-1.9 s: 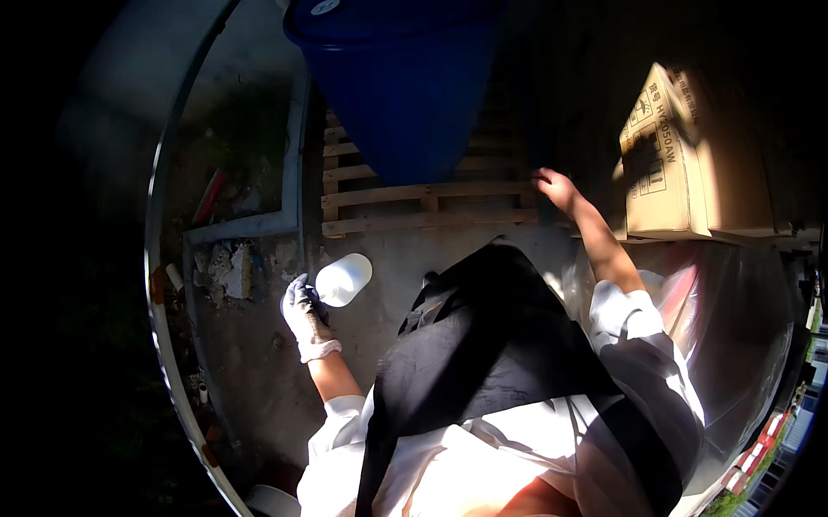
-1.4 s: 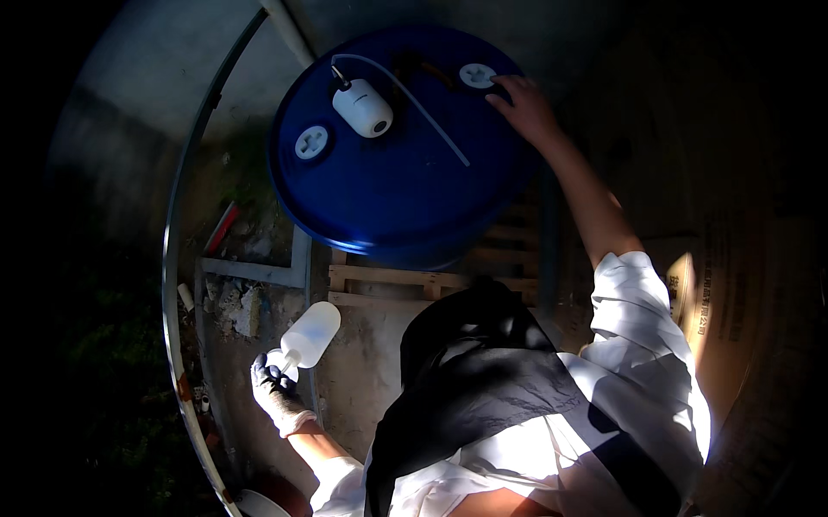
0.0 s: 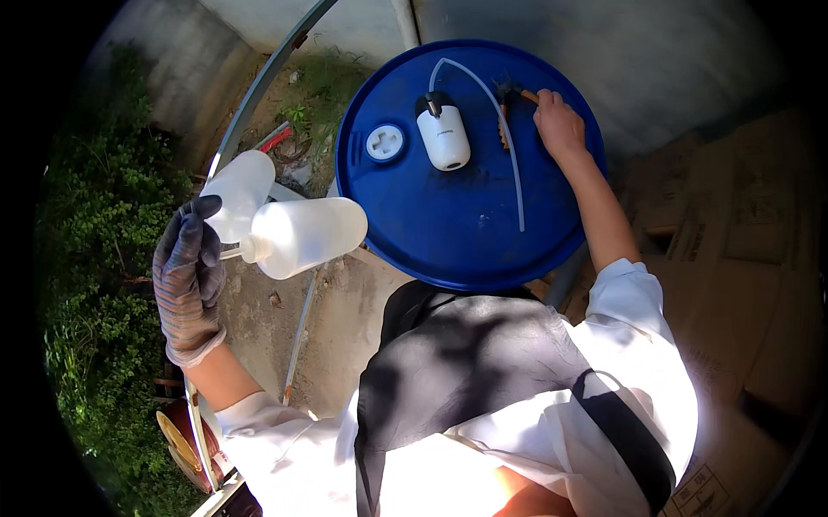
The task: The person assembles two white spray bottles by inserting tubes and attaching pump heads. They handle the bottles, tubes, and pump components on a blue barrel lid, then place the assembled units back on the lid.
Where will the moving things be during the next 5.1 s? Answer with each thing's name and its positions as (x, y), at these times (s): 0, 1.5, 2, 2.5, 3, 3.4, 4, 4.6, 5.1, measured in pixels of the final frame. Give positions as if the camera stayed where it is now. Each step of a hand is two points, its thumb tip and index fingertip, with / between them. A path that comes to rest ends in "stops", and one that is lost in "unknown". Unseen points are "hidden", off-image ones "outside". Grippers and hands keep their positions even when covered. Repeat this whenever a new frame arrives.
translucent squeeze bottle: (305, 237) (410, 254) stops
translucent squeeze bottle: (239, 194) (340, 148) (354, 143) (369, 138) (367, 145) (359, 151) stops
orange-handled pliers: (510, 106) (584, 132) (578, 143) (560, 131) (560, 129) (563, 125) (572, 145) (548, 119) (490, 159)
bottle cap with spout and tube: (251, 249) (399, 263) stops
left hand: (192, 217)/(211, 202) (324, 98)/(345, 88) (332, 103)/(347, 85) (334, 103)/(347, 88) (334, 111)/(350, 95) (329, 114)/(347, 98) (332, 116)/(347, 103) (331, 121)/(347, 105) (327, 130)/(340, 114)
right hand: (541, 108)/(544, 98) (592, 98)/(600, 97) (607, 86)/(607, 90) (523, 102)/(519, 108) (538, 132)/(546, 126) (580, 145)/(583, 141) (600, 124)/(600, 116) (572, 104)/(564, 99) (527, 170)/(533, 174)

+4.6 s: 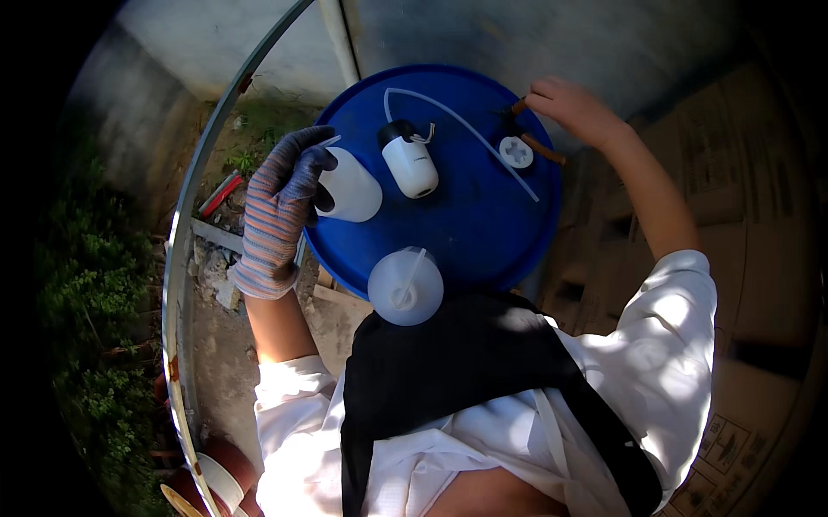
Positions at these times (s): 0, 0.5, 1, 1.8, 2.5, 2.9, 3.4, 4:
orange-handled pliers: (523, 128) (463, 175) stops
round white barrel cap: (516, 151) (516, 151) (508, 147) (513, 157) (495, 142) (470, 110) (478, 112) (478, 112)
white electric pump with hose: (409, 160) (409, 160) (409, 160) (409, 160) (409, 160) (409, 160) (401, 170) (400, 130)
left hand: (317, 150)/(329, 132) (313, 160)/(321, 142) (315, 162)/(323, 146) (311, 169)/(316, 152) (319, 171)/(317, 153) (326, 170)/(323, 155) (325, 170)/(314, 150) (309, 156)/(300, 143)
right hand: (540, 111)/(532, 107) (499, 180)/(504, 183) (497, 155)/(510, 135) (511, 173)/(496, 140) (501, 133)/(492, 121) (467, 101)/(471, 91) (428, 161)/(383, 149) (421, 145)/(404, 88)

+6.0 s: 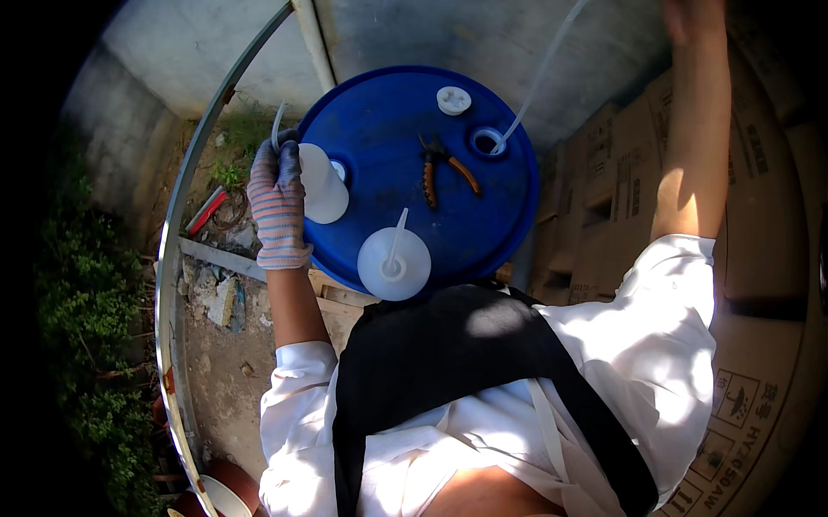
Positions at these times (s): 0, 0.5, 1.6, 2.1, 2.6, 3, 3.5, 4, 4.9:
translucent squeeze bottle: (393, 262) (393, 262) (393, 262) (393, 262) (393, 262) (393, 265) (407, 243) (422, 205) (431, 201)
translucent squeeze bottle: (320, 185) (322, 184) (322, 187) (323, 188) (331, 180) (370, 124) (363, 124) (354, 122) (354, 122)
white electric pump with hose: hidden (552, 71) (490, 117) (498, 125) (494, 131) (492, 140) stops
bottle cap with spout and tube: (392, 268) (392, 268) (392, 268) (392, 268) (392, 268) (393, 269) (421, 240) (422, 192) (436, 193)
left hand: (289, 143)/(293, 134) (293, 145)/(296, 136) (302, 159)/(302, 149) (299, 160)/(302, 149) (307, 141)/(316, 125) (361, 80)/(360, 68) (365, 83)/(337, 58) (445, 245)/(395, 173) (456, 244)/(392, 162)

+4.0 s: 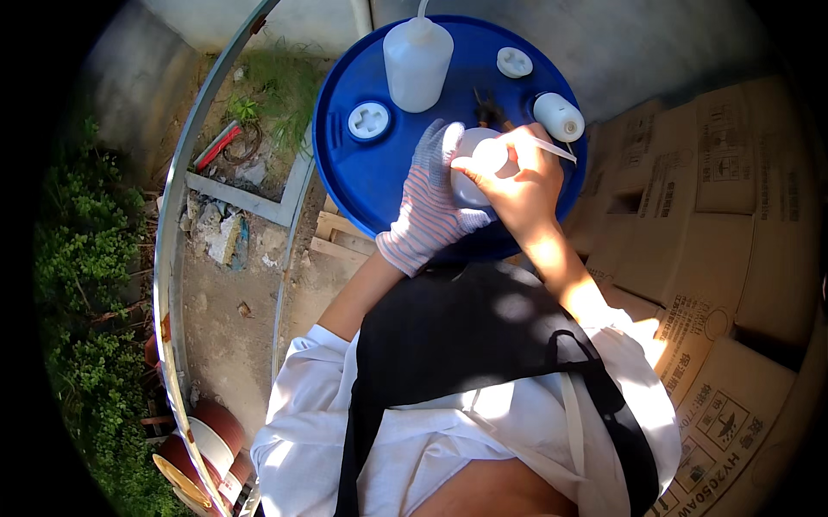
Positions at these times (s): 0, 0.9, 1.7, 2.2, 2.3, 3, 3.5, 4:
translucent squeeze bottle: (479, 168) (491, 167) (493, 170) (494, 172) (492, 171) (494, 172) (488, 173) (380, 197)
bottle cap with spout and tube: (490, 156) (507, 161) (508, 160) (601, 126) (609, 126) (694, 149) (641, 163) (484, 88)
left hand: (499, 216)/(459, 129) (509, 216)/(462, 116) (507, 213)/(457, 115) (505, 221)/(459, 124) (504, 222)/(458, 124) (513, 206)/(482, 122) (497, 215)/(466, 142) (417, 242)/(323, 176)
right hand: (455, 165)/(492, 146) (497, 190)/(524, 131) (514, 171)/(537, 114) (579, 151)/(611, 89) (612, 150)/(642, 91) (681, 157)/(705, 123) (654, 167)/(647, 155) (471, 86)/(483, 79)

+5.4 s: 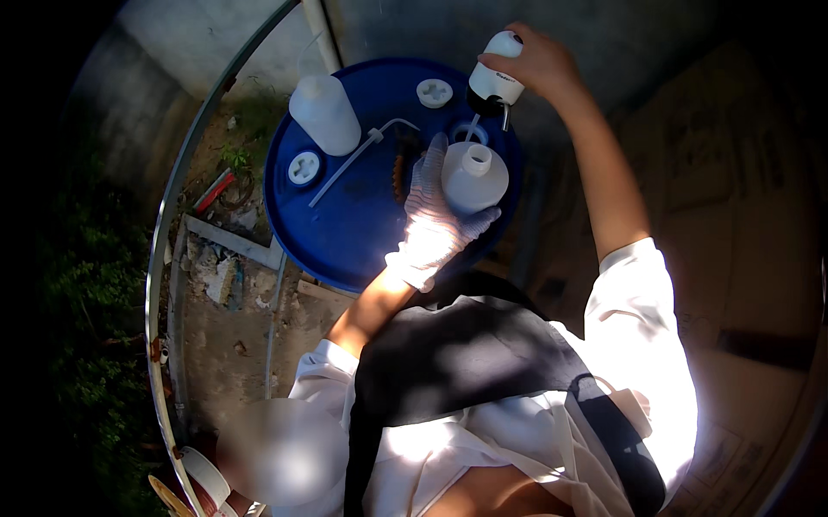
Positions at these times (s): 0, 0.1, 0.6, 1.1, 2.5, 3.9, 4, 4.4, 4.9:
translucent squeeze bottle: (474, 177) (486, 167) (498, 162) (502, 165) (499, 168) (462, 152) (459, 161) stops
white electric pump with hose: (497, 72) (498, 70) (504, 75) (500, 85) (519, 70) (497, 53) stops
left hand: (492, 215)/(441, 138) (503, 202)/(456, 131) (513, 194)/(469, 124) (512, 199)/(473, 128) (513, 201)/(469, 129) (478, 188)/(423, 126) (460, 203)/(404, 148) (373, 262)/(334, 233) (362, 271)/(336, 250)
right hand: (483, 62)/(507, 34) (483, 62)/(506, 31) (487, 76)/(520, 41) (489, 81)/(523, 62) (499, 76)/(543, 57) (465, 61)/(517, 38) stops

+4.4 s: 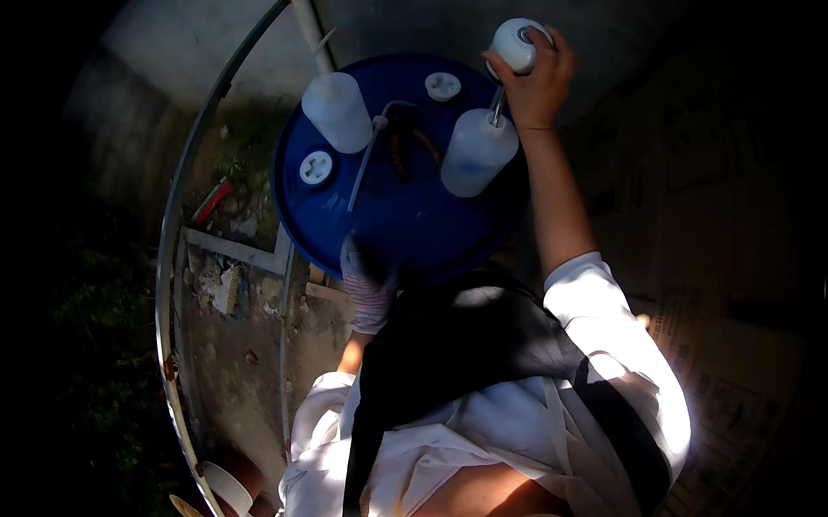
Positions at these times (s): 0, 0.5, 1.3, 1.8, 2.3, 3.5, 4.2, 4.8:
left hand: (394, 258)/(354, 232) (383, 268)/(358, 248) (381, 271)/(359, 249) (381, 268)/(359, 248) (380, 269)/(360, 248) (382, 269)/(360, 250) (486, 88)/(478, 16) (511, 93)/(511, 15)

